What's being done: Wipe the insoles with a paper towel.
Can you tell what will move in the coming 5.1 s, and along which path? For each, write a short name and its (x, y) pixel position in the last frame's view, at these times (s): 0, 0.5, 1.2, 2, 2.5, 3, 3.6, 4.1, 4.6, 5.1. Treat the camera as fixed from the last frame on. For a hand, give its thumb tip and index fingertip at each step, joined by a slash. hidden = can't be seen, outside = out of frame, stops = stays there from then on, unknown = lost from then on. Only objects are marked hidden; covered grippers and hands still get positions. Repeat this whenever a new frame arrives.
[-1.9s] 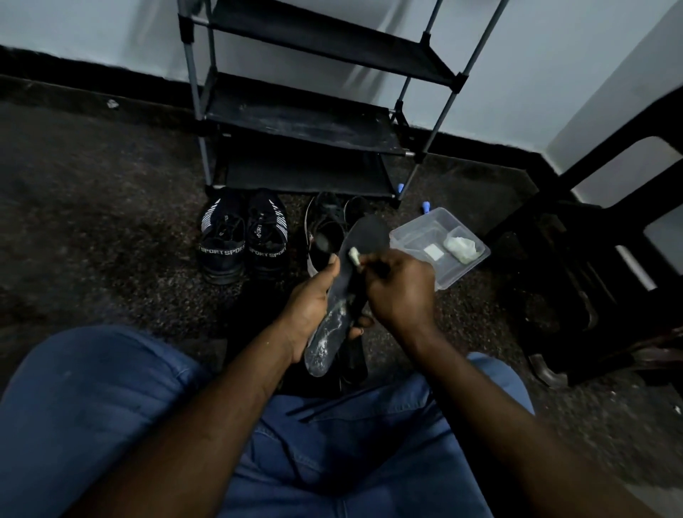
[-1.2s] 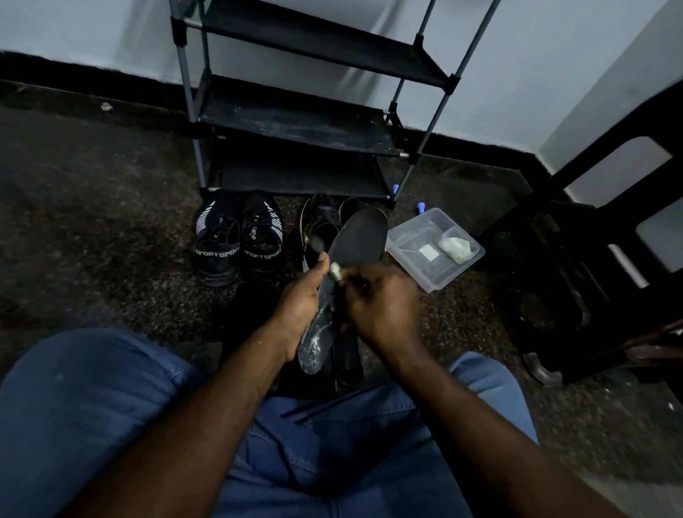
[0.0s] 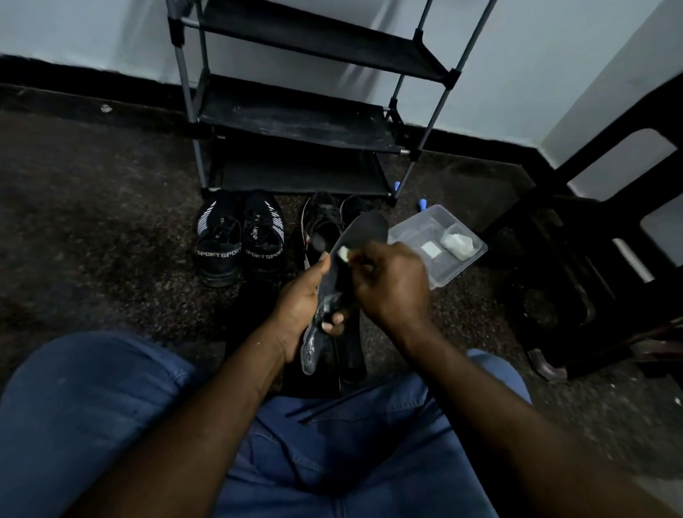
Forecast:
small crumpled paper towel: (345, 254) (344, 270) (334, 270) (344, 251) (346, 240) (347, 229) (329, 246) (326, 247) (337, 258) (348, 269)
left hand: (335, 258)/(359, 277) (326, 251)/(367, 265) (336, 259)/(360, 274) (321, 255)/(358, 277) (310, 243)/(355, 267) (324, 242)/(369, 271) (325, 242)/(361, 271) (319, 239)/(363, 265) (319, 238)/(363, 264) (328, 251)/(352, 274)
right hand: (357, 260)/(355, 251) (349, 281)/(348, 280) (340, 280)/(342, 271) (344, 243)/(351, 240) (331, 277)/(327, 268) (358, 231)/(353, 224) (332, 249)/(334, 249) (327, 249)/(333, 252) (328, 263)/(330, 261) (352, 275)/(356, 269)

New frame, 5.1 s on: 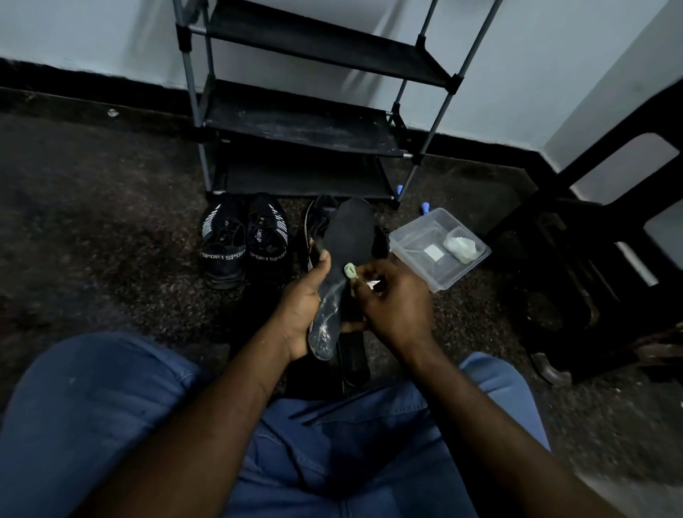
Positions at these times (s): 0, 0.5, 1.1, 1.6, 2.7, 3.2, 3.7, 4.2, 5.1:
black shoe insole: (338, 276) (345, 265) (349, 263) (352, 267) (350, 266) (347, 273) (348, 276) (345, 269) (346, 263)
small crumpled paper towel: (351, 272) (361, 260) (348, 277) (357, 265) (339, 275) (356, 259) (358, 257) (357, 263) (344, 268)
left hand: (331, 255)/(355, 277) (328, 253)/(368, 272) (332, 256)/(366, 272) (340, 263)/(370, 290) (337, 263)/(364, 289) (338, 265)/(367, 293) (339, 266)/(367, 293) (335, 261)/(364, 287) (333, 258)/(366, 281)
right hand: (355, 279)/(358, 273) (363, 265)/(365, 265) (358, 284)/(356, 280) (360, 262)/(364, 265) (347, 281)/(350, 282) (360, 259)/(363, 264) (362, 258)/(364, 258) (364, 265)/(365, 269) (346, 277)/(354, 273)

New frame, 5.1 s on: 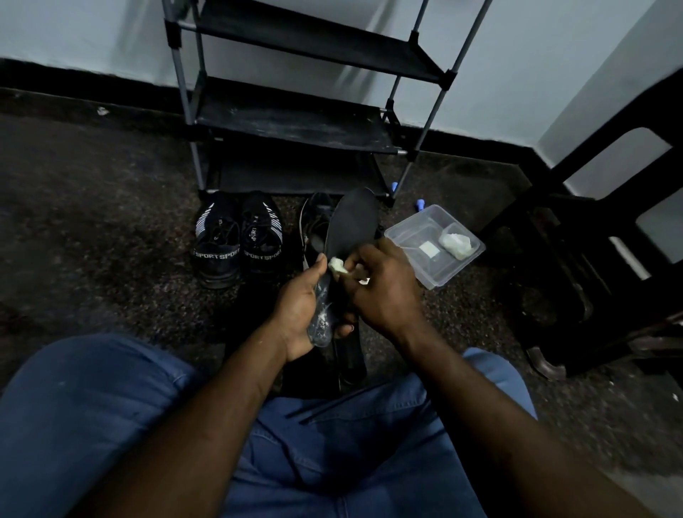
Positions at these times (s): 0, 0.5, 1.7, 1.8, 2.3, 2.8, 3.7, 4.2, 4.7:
small crumpled paper towel: (338, 266) (339, 262) (335, 266) (334, 264) (342, 253) (352, 250) (365, 248) (343, 263) (345, 239)
right hand: (340, 274)/(349, 270) (350, 274)/(348, 266) (337, 282)/(334, 278) (344, 281)/(340, 274) (353, 259)/(350, 250) (356, 254)/(355, 252) (369, 256)/(368, 251) (353, 275)/(350, 268) (352, 247)/(352, 242)

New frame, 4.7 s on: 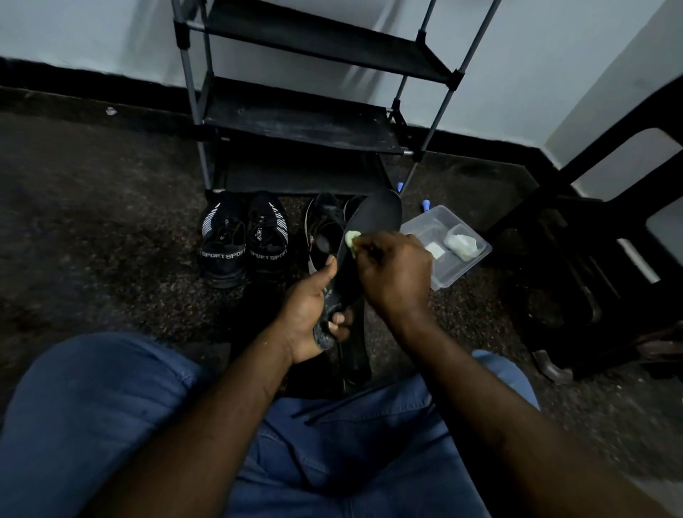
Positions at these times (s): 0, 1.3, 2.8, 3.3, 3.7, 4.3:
small crumpled paper towel: (352, 238) (381, 244) (387, 239) (370, 245) (356, 238) (341, 249)
right hand: (359, 246)/(359, 242) (382, 240)/(383, 244) (389, 237)/(390, 235) (377, 245)/(376, 241) (364, 248)/(360, 242) (348, 258)/(347, 250)

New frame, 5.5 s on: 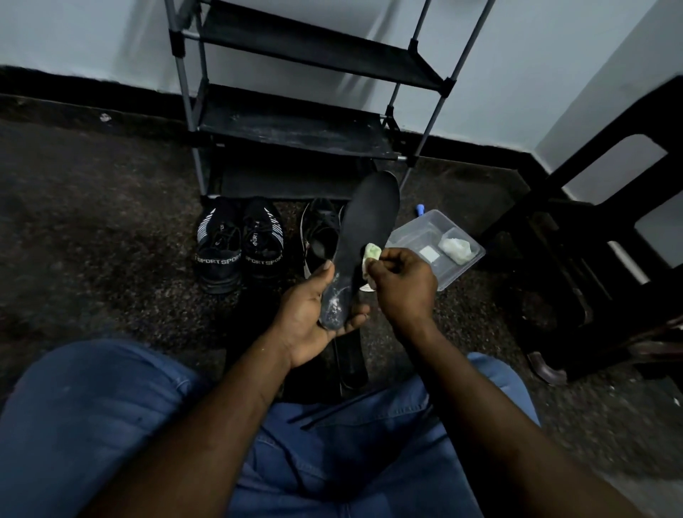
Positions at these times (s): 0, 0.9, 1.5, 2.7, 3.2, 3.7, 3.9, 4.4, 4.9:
black shoe insole: (355, 248) (350, 252) (352, 252) (350, 256) (350, 262) (352, 259) (352, 263) (349, 259) (348, 250)
small crumpled paper towel: (371, 255) (344, 255) (333, 259) (318, 270) (344, 256) (329, 269) (344, 256) (362, 253) (348, 275)
left hand: (335, 265)/(358, 273) (319, 255)/(356, 273) (300, 246)/(353, 264) (301, 244)/(344, 276) (306, 250)/(358, 277) (309, 249)/(353, 276) (309, 248)/(358, 278) (310, 249)/(349, 269) (326, 260)/(346, 270)
right hand: (370, 259)/(376, 258) (356, 264)/(352, 256) (341, 264)/(336, 262) (319, 282)/(316, 284) (349, 267)/(347, 261) (336, 284)/(330, 277) (349, 268)/(349, 265) (365, 254)/(364, 257) (346, 276)/(346, 275)

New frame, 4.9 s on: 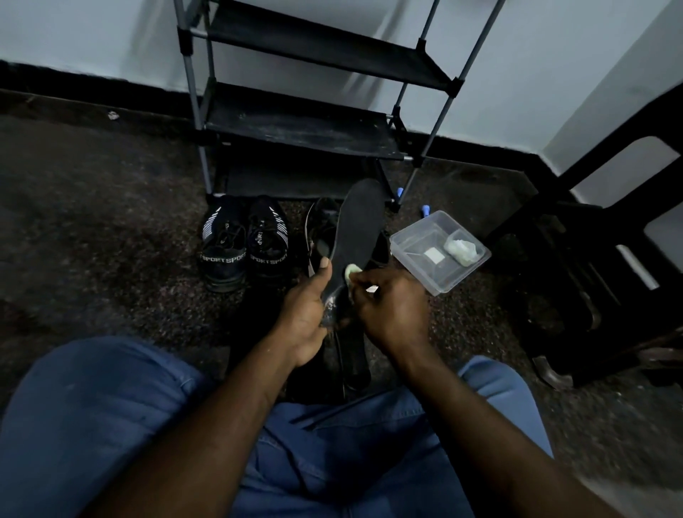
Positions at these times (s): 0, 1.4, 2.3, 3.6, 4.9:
black shoe insole: (352, 250) (352, 237) (351, 233) (348, 250) (346, 243)
small crumpled paper towel: (352, 274) (350, 271) (348, 268) (334, 265) (337, 249)
left hand: (330, 259)/(350, 269) (331, 262)/(352, 267) (329, 259)/(349, 260) (323, 260)/(355, 272) (315, 250)/(348, 265)
right hand: (351, 276)/(350, 275) (357, 273)/(359, 261) (357, 263)/(356, 251) (331, 281)/(328, 276) (343, 259)/(342, 253)

